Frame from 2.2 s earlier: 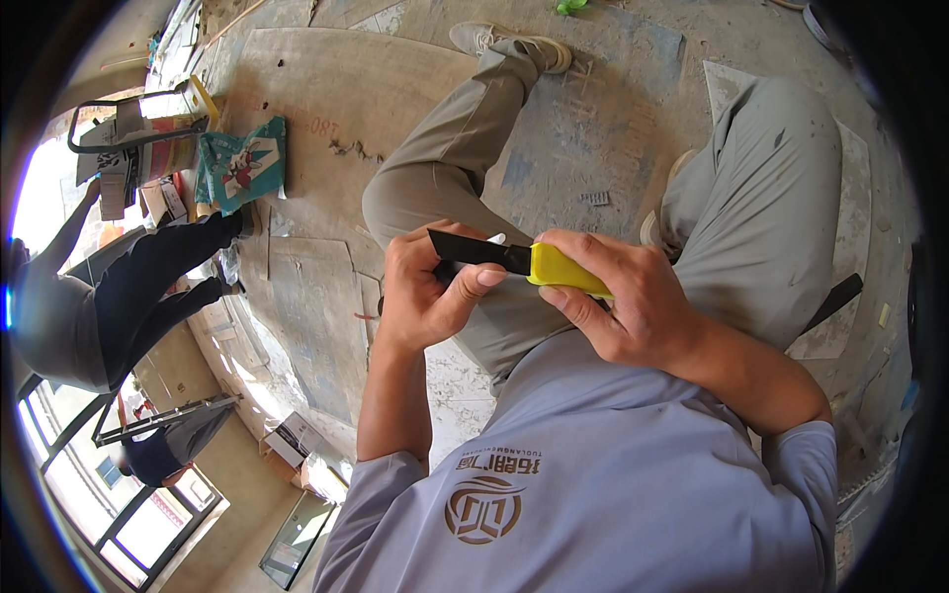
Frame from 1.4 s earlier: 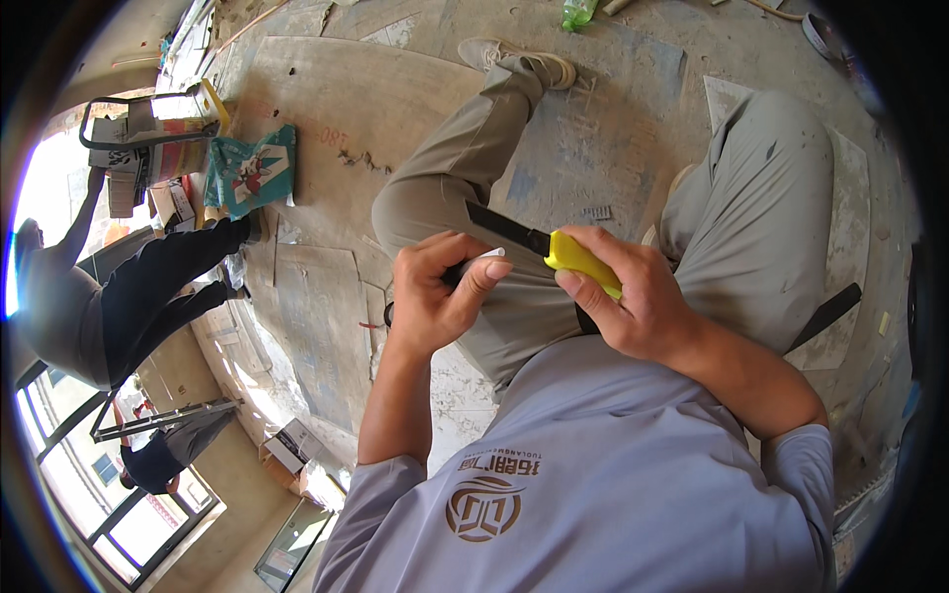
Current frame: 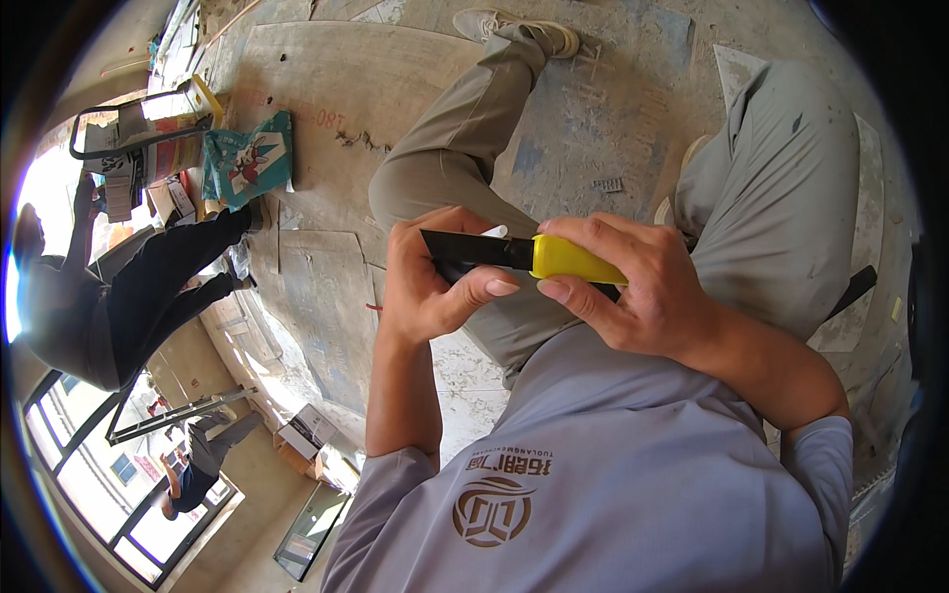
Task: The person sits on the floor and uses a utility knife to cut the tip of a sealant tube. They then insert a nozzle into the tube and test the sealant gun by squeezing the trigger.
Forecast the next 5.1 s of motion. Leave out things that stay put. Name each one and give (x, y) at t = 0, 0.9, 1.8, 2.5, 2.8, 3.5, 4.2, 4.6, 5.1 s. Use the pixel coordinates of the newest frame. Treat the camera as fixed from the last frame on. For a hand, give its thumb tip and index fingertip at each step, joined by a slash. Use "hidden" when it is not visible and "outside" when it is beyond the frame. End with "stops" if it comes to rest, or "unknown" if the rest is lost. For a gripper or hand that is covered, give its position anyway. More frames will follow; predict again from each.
yellow utility knife: (544, 256) (543, 254) (565, 213) (536, 198) (559, 174) (586, 152) (576, 159) (576, 164) (577, 168)
black sealant gun with white nozzle: (451, 268) (452, 267) (463, 250) (469, 245) (388, 306) (396, 308) (400, 309) (404, 305) (410, 301)
left hand: (523, 289)/(484, 256) (522, 278)/(487, 251) (530, 264)/(484, 249) (533, 285)/(490, 250) (549, 267)/(506, 237) (567, 255)/(517, 206) (573, 264)/(515, 202) (553, 250)/(524, 210) (539, 245)/(512, 226)
right hand: (547, 290)/(551, 226) (547, 287)/(551, 230) (561, 240)/(568, 214) (504, 249)/(513, 234) (517, 223)/(521, 207) (547, 182)/(549, 174) (539, 195)/(543, 180) (538, 202)/(545, 191) (544, 205)/(545, 198)

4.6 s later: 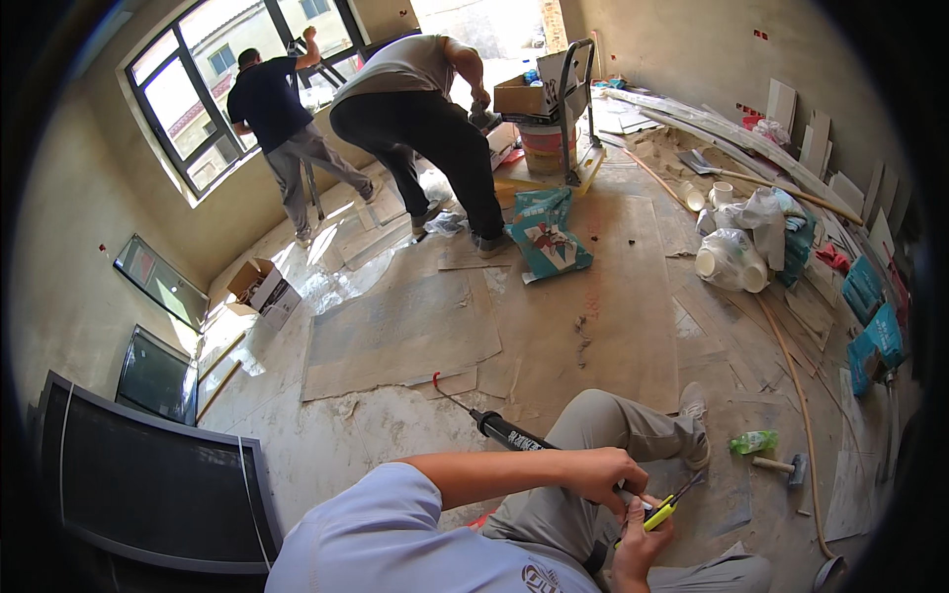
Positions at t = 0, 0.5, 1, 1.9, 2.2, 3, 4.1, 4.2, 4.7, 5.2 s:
yellow utility knife: (661, 510) (671, 513) (640, 523) (626, 523) stops
black sealant gun with white nozzle: (534, 443) (552, 452) (605, 481) (600, 478) (600, 478) hidden (604, 481) stops
left hand: (616, 523)/(629, 498) (624, 515)/(621, 496) (623, 501)/(613, 493) stops
right hand: (634, 502)/(636, 502) (650, 508)/(645, 506) (628, 528)/(635, 527) (611, 530)/(630, 523) (613, 529)/(634, 521) (615, 528)/(631, 522) (614, 529)/(643, 504) stops

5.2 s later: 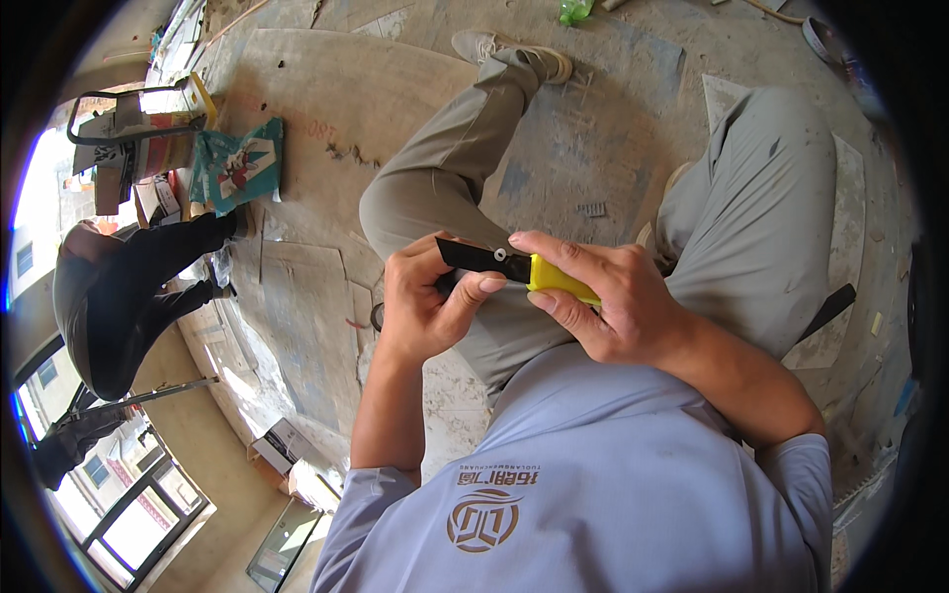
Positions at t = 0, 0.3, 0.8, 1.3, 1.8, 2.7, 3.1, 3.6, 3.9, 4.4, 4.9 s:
yellow utility knife: (541, 273) (563, 242) (537, 280) (535, 280) (535, 279) (534, 277) (534, 277) (535, 273) (537, 268) (566, 230) (542, 238)
left hand: (504, 279)/(488, 266) (514, 289)/(481, 268) (518, 306)/(480, 266) (515, 305)/(478, 263) (515, 304)/(480, 262) (511, 299)/(478, 261) (514, 294)/(482, 263) (516, 286)/(496, 270) (515, 280)/(497, 264) (524, 304)/(473, 273) (528, 302)/(483, 258)
right hand: (540, 296)/(524, 232) (551, 269)/(540, 211) (522, 310)/(521, 250) (520, 313)/(520, 251) unknown

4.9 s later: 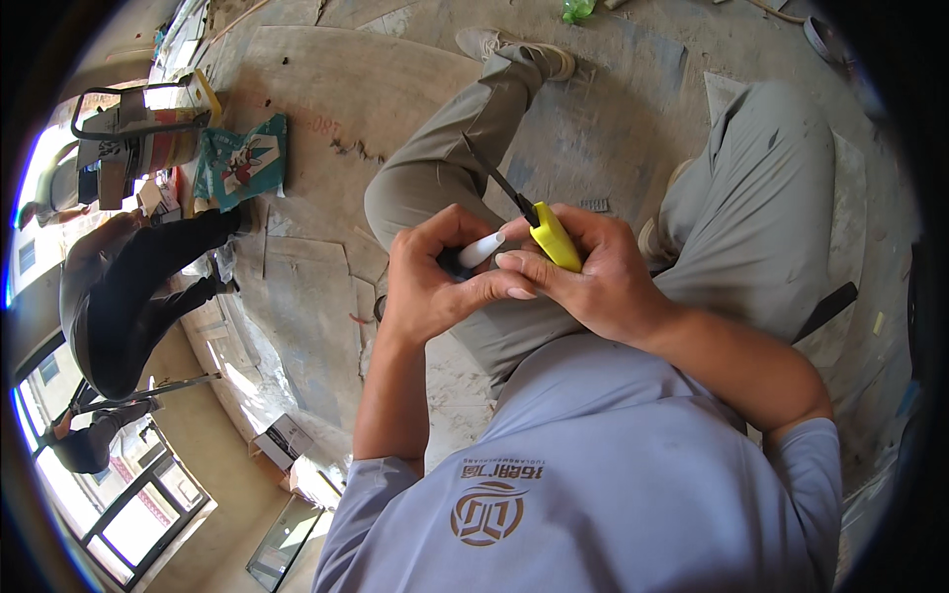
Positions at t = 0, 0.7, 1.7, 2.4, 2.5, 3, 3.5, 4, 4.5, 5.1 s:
yellow utility knife: (546, 227) (545, 241) (542, 249) (559, 262) (559, 253) (577, 204) (569, 198) (556, 202) (561, 191) (527, 217)
black sealant gun with white nozzle: (460, 261) (463, 270) (465, 273) (469, 286) (471, 277) (457, 267) (422, 236) (431, 222) (435, 221) (424, 227)
left hand: (532, 290)/(487, 248) (526, 292)/(510, 235) (528, 296)/(489, 275) (528, 300)/(497, 280) (532, 294)/(500, 273) (519, 289)/(486, 263) (464, 211)/(459, 225) (479, 210)/(457, 210) (477, 203)/(467, 209) (461, 201)/(463, 209)
right hand: (505, 262)/(511, 249) (498, 269)/(510, 255) (501, 277)/(504, 259) (501, 291)/(503, 266) (501, 285)/(499, 251) (520, 242)/(535, 211) (561, 184)/(523, 199) (544, 224)/(536, 211) (555, 201)/(540, 212) (526, 243)/(534, 208)

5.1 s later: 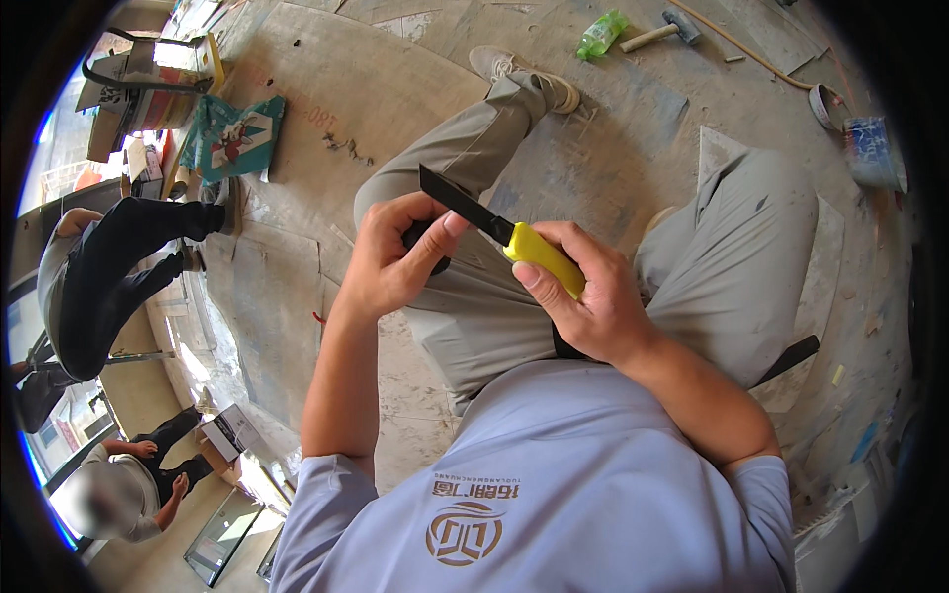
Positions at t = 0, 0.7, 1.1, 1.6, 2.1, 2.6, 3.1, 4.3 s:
left hand: (462, 219)/(459, 227) (457, 228)/(456, 222) (457, 231)/(457, 219) (468, 239)/(458, 229) stops
right hand: (521, 270)/(531, 237) (512, 275)/(517, 217) (520, 273)/(517, 214) (513, 274)/(509, 215) (483, 266)/(509, 239) (477, 261)/(505, 242) (480, 261)/(509, 244) (482, 260)/(515, 248)

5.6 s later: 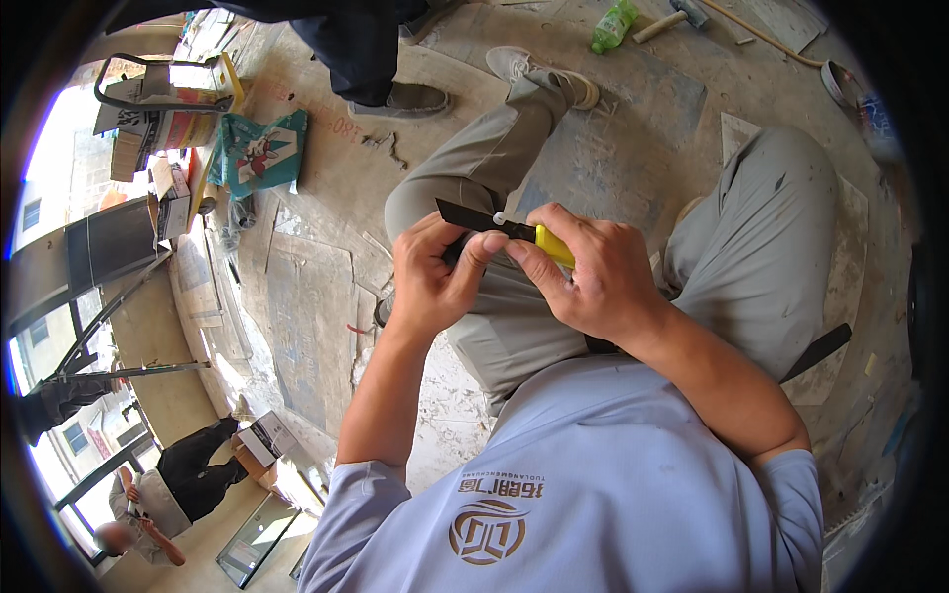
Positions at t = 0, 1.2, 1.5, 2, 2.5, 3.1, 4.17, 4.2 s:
yellow utility knife: (544, 237) (546, 193) (557, 192) (545, 226) (539, 243) (546, 234) (583, 207) (585, 209)
black sealant gun with white nozzle: (455, 251) (459, 245) (460, 240) (460, 248) (460, 258) (465, 250) (402, 294) (402, 292)
left hand: (499, 235)/(485, 239) (526, 272)/(483, 211) (524, 268)/(482, 212) (520, 253)/(495, 198) (511, 255)/(498, 221) (530, 262)/(497, 185) (547, 224)/(522, 202) (545, 226)/(520, 205)
right hand: (516, 248)/(541, 237) (496, 201)/(502, 221) (510, 192)/(515, 210) (487, 237)/(494, 235) (488, 254)/(500, 239) (490, 249)/(505, 236) (545, 207)/(536, 200) (544, 208)/(535, 201)

